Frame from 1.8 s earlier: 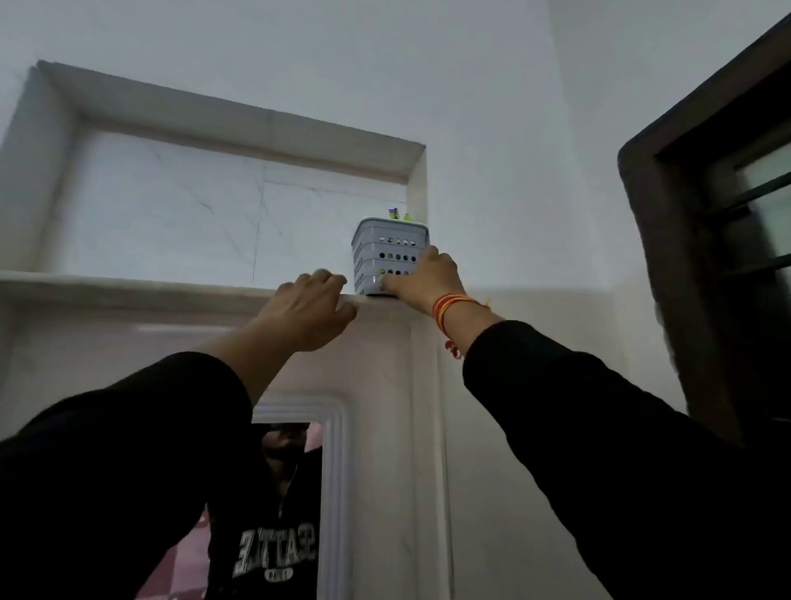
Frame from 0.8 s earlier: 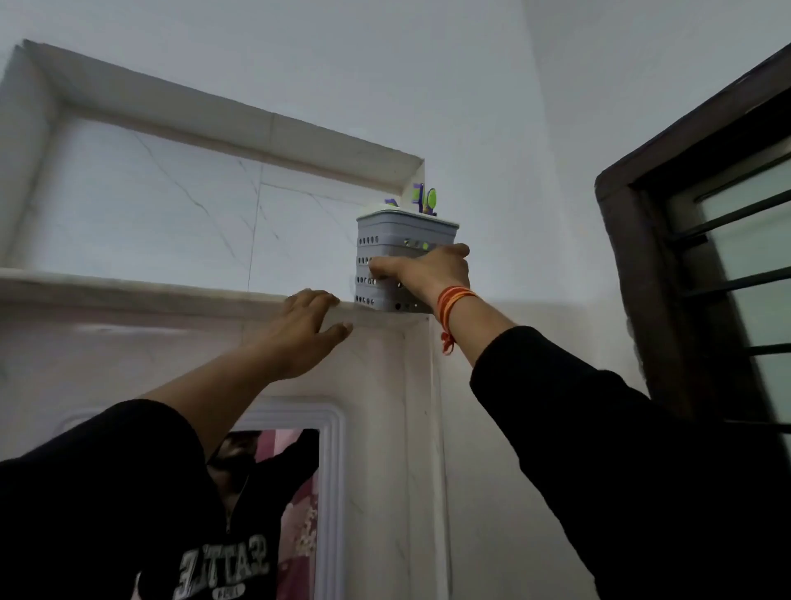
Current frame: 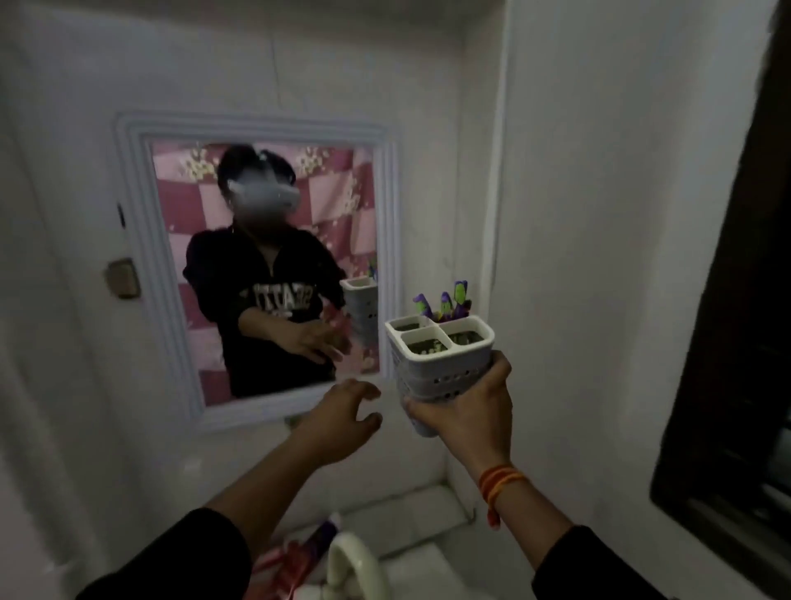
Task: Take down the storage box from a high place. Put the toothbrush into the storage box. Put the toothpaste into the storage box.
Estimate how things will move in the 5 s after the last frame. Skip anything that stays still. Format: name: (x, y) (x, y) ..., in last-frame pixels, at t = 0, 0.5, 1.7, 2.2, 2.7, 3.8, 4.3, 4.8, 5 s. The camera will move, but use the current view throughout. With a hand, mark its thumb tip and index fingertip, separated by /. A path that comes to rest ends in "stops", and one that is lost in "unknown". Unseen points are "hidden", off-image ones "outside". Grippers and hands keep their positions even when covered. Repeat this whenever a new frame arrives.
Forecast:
grey four-compartment storage box: (440, 365) (423, 533) (418, 571) (415, 566) (413, 561) (413, 559) (415, 570) (410, 559) (410, 556)
red and purple toothpaste tube: (311, 548) (316, 549) (421, 534) (435, 558) stops
small red toothpaste tube: hidden hidden hidden (275, 595) hidden (344, 481) (414, 530) hidden hidden
left hand: (381, 414)/(377, 392) (342, 521)/(332, 507) (431, 522)/(426, 489) (348, 498)/(351, 500) outside/(284, 597) (354, 481)/(353, 475) (416, 531)/(405, 514) (340, 510)/(340, 509) (278, 598)/(287, 578)
right hand: (403, 400)/(479, 349) (390, 598)/(446, 525) outside/(433, 554) outside/(426, 559) outside/(426, 555) outside/(424, 557) outside/(428, 555) outside/(422, 547) outside/(423, 545)

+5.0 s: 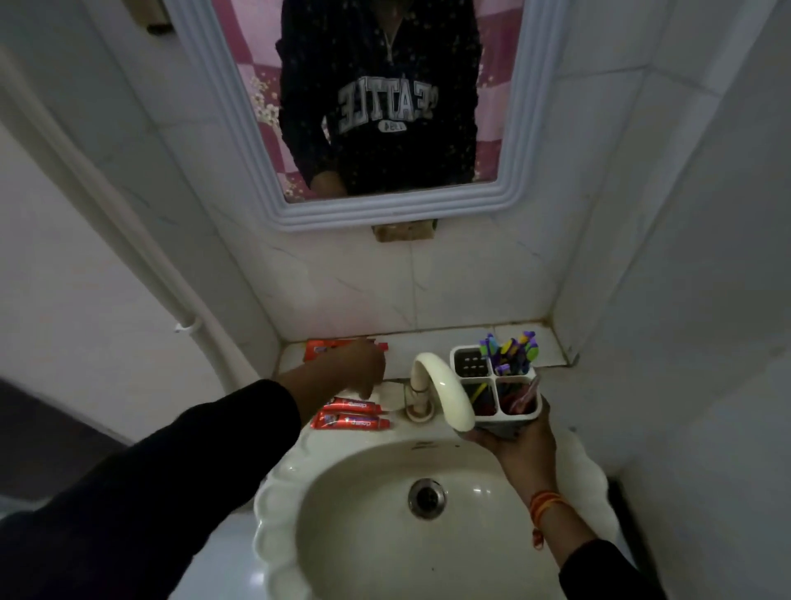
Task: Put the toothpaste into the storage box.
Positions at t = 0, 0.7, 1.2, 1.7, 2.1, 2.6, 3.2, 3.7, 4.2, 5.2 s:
small red toothpaste tube: (350, 406) (362, 375) (468, 331) (485, 408) (485, 408) (485, 408) hidden hidden hidden hidden
small red toothpaste tube: (350, 422) (350, 422) (350, 422) (350, 422) (365, 423) (364, 372) (483, 377) (481, 399) stops
slim red toothpaste tube: (343, 390) (343, 390) (343, 390) (343, 390) (343, 390) (343, 390) (343, 390) (343, 390) (340, 369) (481, 369)
left hand: (365, 391)/(375, 377) (372, 387)/(369, 361) (475, 331)/(472, 312) (458, 317)/(453, 317) (356, 429)/(355, 418) (366, 375)/(359, 371) (484, 361)/(486, 348) (380, 352)/(378, 353) (355, 374)/(352, 358) (480, 350)/(481, 337)
right hand: (461, 434)/(511, 382) (462, 436)/(513, 384) (464, 443)/(508, 389) (472, 429)/(503, 396) (462, 439)/(509, 387) (471, 433)/(506, 400) (464, 441)/(513, 390) stops

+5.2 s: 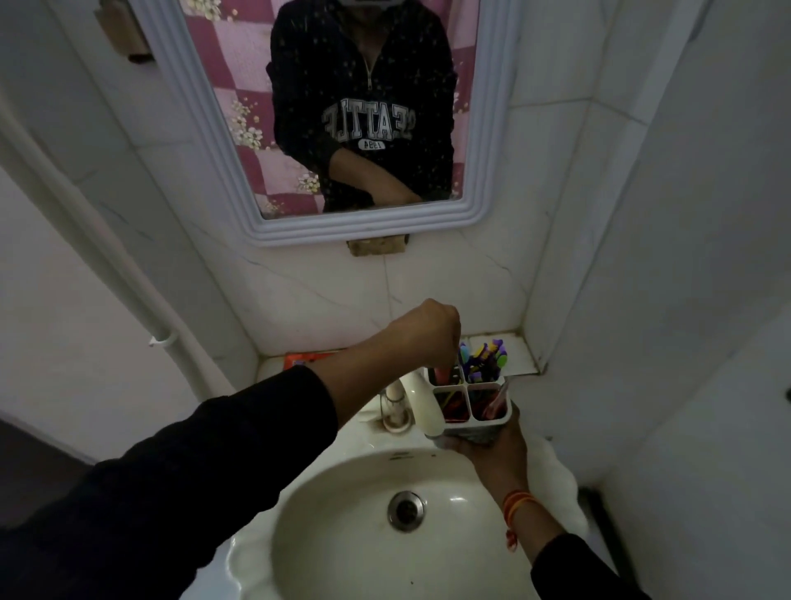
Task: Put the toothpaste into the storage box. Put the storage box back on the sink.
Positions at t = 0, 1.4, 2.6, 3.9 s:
grey four-compartment storage box: (468, 401) (467, 393) (468, 398) (505, 333)
large red toothpaste tube: (307, 360) (347, 349) (449, 364) (449, 364)
left hand: (449, 357)/(450, 345) (370, 351)/(351, 341) (458, 325)/(437, 345) (477, 280)/(473, 298)
right hand: (444, 445)/(479, 395) (440, 437)/(475, 393) (444, 432)/(480, 393) (508, 363)/(529, 335)

